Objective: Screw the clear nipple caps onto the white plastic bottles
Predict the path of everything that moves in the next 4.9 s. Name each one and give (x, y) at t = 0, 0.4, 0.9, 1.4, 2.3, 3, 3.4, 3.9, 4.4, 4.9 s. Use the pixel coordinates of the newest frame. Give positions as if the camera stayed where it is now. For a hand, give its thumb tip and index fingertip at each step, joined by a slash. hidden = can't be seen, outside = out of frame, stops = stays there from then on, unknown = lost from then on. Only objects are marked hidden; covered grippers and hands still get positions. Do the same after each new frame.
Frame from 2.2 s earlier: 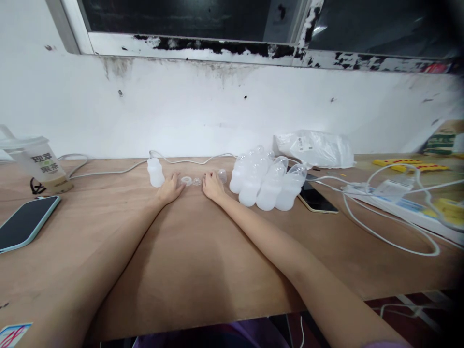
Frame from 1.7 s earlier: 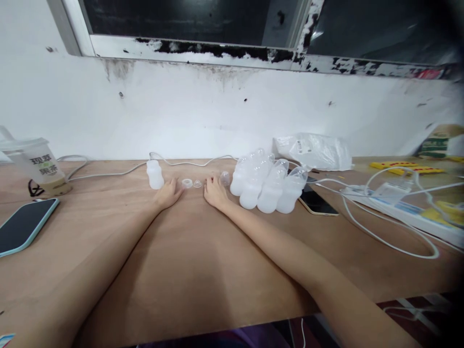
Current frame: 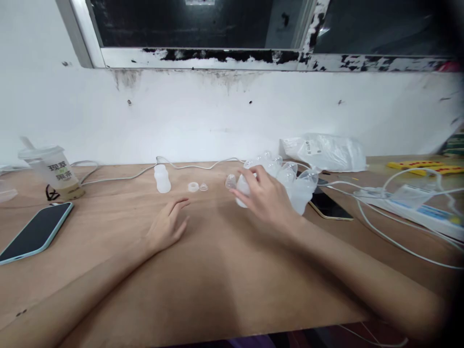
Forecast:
white plastic bottle: (244, 192) (183, 220) (178, 202) (182, 201) (191, 208) (192, 207) (196, 209) (196, 206) (185, 210) (178, 181)
clear dome cap: (239, 191) (215, 208) (216, 195) (218, 192) (221, 183) stops
translucent screw ring: hidden hidden (177, 185) (179, 186) (207, 203) (207, 203) (211, 208) (210, 205) stops
left hand: (189, 219)/(192, 202) (209, 218)/(208, 206) (192, 191)/(183, 184) (192, 196)/(181, 183) (197, 214)/(196, 199) (199, 215)/(196, 201) (201, 219)/(202, 202) (198, 218)/(201, 202) (198, 215)/(205, 204) (184, 184)/(178, 166)
right hand: (233, 190)/(239, 175) (206, 208)/(207, 204) (214, 196)/(217, 185) (214, 183)/(217, 174) (206, 200)/(205, 200) (205, 207)/(207, 207) (209, 217)/(204, 203) (210, 210)/(204, 199) (215, 207)/(205, 209) (209, 210)/(200, 200)

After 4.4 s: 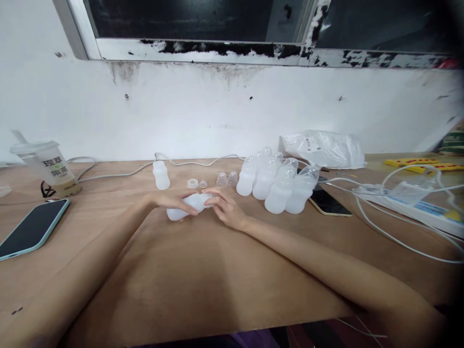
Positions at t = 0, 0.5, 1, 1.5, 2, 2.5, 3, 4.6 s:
white plastic bottle: (184, 207) (177, 178) (178, 175) (172, 176) stops
translucent screw ring: (207, 200) (206, 203) (205, 204) (204, 204) (201, 200) (198, 198) (182, 185) (184, 183)
clear silicone nipple: hidden hidden hidden hidden (205, 197) (202, 193) (213, 183) (214, 183)
left hand: (197, 212)/(205, 201) (184, 180)/(177, 162) (182, 177)/(180, 161) (177, 175)/(170, 161) (191, 188)/(190, 172) (198, 201)/(199, 193) (182, 192)/(186, 189) (154, 184)/(139, 169)
right hand: (215, 204)/(204, 206) (208, 207)/(200, 197) (208, 203)/(199, 198) (208, 203)/(199, 198) (201, 195)/(199, 198) (203, 191)/(200, 189) (212, 183)/(214, 181) (220, 209)/(217, 208)

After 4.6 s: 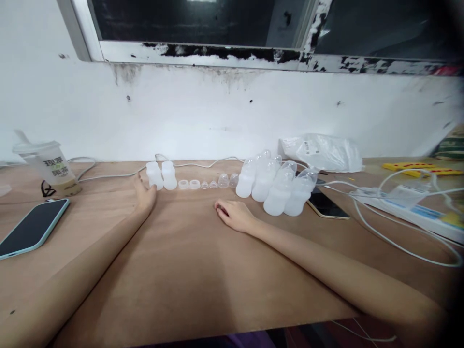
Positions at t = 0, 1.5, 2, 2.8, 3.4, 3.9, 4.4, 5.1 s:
white plastic bottle: (246, 183) (181, 206) (175, 212) (161, 207) (161, 207) (176, 207) (191, 210) (191, 211)
clear dome cap: (250, 164) (212, 198) (209, 207) (236, 187) stops
translucent screw ring: hidden hidden hidden (184, 206) (185, 206) (198, 212) (208, 209) (208, 210)
clear silicone nipple: hidden hidden hidden (192, 205) (193, 204) (204, 211) (214, 210) (214, 212)
left hand: (154, 185)/(139, 169) (207, 210)/(206, 192) (206, 217)/(206, 203) (192, 209)/(192, 191) (193, 210)/(190, 196) (205, 222)/(204, 204) (201, 218)/(197, 204) (201, 219)/(195, 205)
right hand: (219, 210)/(216, 209) (209, 197)/(211, 192) (204, 209)/(203, 204) (232, 193)/(236, 180) (223, 200)/(221, 197) (201, 216)/(205, 217) (202, 217)/(202, 206) (204, 220)/(202, 205)

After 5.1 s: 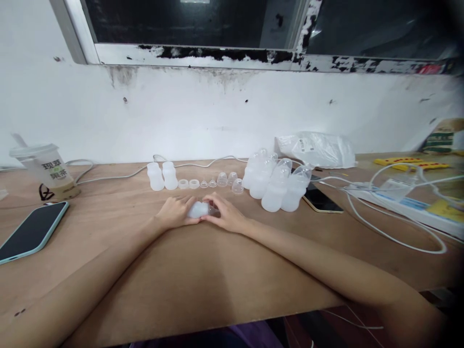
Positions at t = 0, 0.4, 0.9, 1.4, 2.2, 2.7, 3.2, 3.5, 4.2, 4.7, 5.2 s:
white plastic bottle: (191, 210) (189, 207) (190, 207) (152, 192) (151, 186) stops
white plastic bottle: (273, 194) (273, 194) (273, 194) (273, 194) (273, 194) (273, 194) (273, 194) (273, 194) (273, 194) (273, 196) (205, 217)
clear dome cap: (283, 168) (283, 168) (283, 168) (283, 168) (283, 168) (283, 168) (283, 168) (283, 168) (283, 168) (279, 168) (228, 216)
translucent screw ring: (207, 209) (206, 206) (208, 205) (208, 202) (203, 210) (203, 204) (200, 194) (196, 192) stops
clear silicone nipple: (213, 210) (213, 206) (214, 205) (213, 204) (209, 211) (208, 203) (205, 191) stops
left hand: (201, 217)/(195, 204) (202, 215)/(195, 201) (203, 216)/(197, 199) (159, 192)/(154, 185) (158, 191)/(156, 181) (168, 203)/(163, 186) (204, 197)/(199, 189) (198, 196)/(196, 188) (193, 198)/(195, 187) (201, 215)/(208, 207) (213, 228)/(215, 204)
right hand: (204, 218)/(202, 204) (206, 215)/(201, 203) (206, 212)/(201, 200) (210, 210)/(203, 200) (206, 219)/(199, 207) (203, 205)/(202, 200) (204, 188)/(202, 188) (205, 192)/(207, 188) (212, 197)/(210, 188) (273, 169)/(277, 161) (220, 216)/(221, 208)

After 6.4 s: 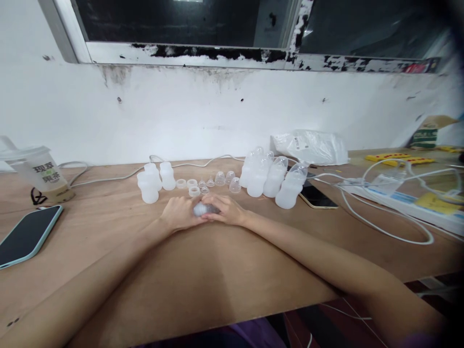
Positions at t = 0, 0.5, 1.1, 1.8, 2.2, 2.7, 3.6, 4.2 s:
white plastic bottle: (194, 210) (193, 209) (181, 206) (182, 209) (183, 209) (191, 210) (189, 209) (189, 207)
clear dome cap: (213, 208) (211, 207) (223, 193) (225, 188) stops
translucent screw ring: (205, 209) (204, 209) (194, 204) (193, 207) (195, 208) (207, 208) (206, 207) (208, 203)
clear silicone nipple: hidden hidden (201, 203) (201, 207) (202, 208) (212, 209) (211, 206) (213, 201)
left hand: (209, 217)/(199, 203) (209, 217)/(201, 204) (197, 213)/(190, 199) (197, 216)/(190, 200) (198, 217)/(189, 201) (205, 220)/(196, 203) (200, 219)/(191, 201) (199, 217)/(191, 200)
right hand: (204, 217)/(201, 206) (206, 217)/(199, 207) (218, 197)/(219, 186) (225, 195)/(222, 196) (220, 195)/(217, 193) (199, 217)/(201, 206) (206, 205)/(210, 213) (208, 208)/(205, 203)

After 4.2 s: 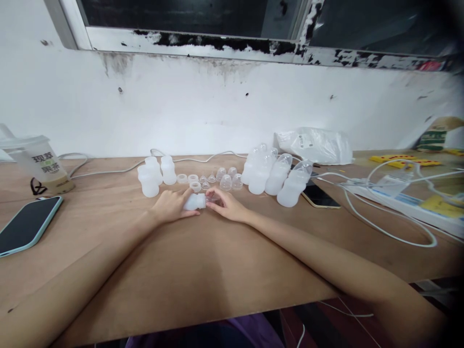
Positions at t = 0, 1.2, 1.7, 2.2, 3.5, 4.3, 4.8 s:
white plastic bottle: (190, 202) (176, 184) (171, 179) (166, 178) stops
translucent screw ring: (209, 198) (206, 193) (206, 195) (204, 195) (190, 200) (186, 192) (183, 189)
clear silicone nipple: (214, 197) (213, 193) (213, 195) (212, 196) (218, 192) (216, 189) (215, 187)
left hand: (200, 212)/(192, 195) (189, 193)/(178, 172) (190, 199)/(188, 187) (184, 196)/(180, 182) (195, 201)/(191, 194) (195, 202)/(190, 202) (194, 201)/(186, 197)
right hand: (208, 204)/(206, 199) (216, 198)/(210, 197) (215, 199)/(209, 198) (212, 200)/(208, 196) (216, 193)/(215, 185) (215, 199)/(213, 194) (215, 199)/(213, 196)

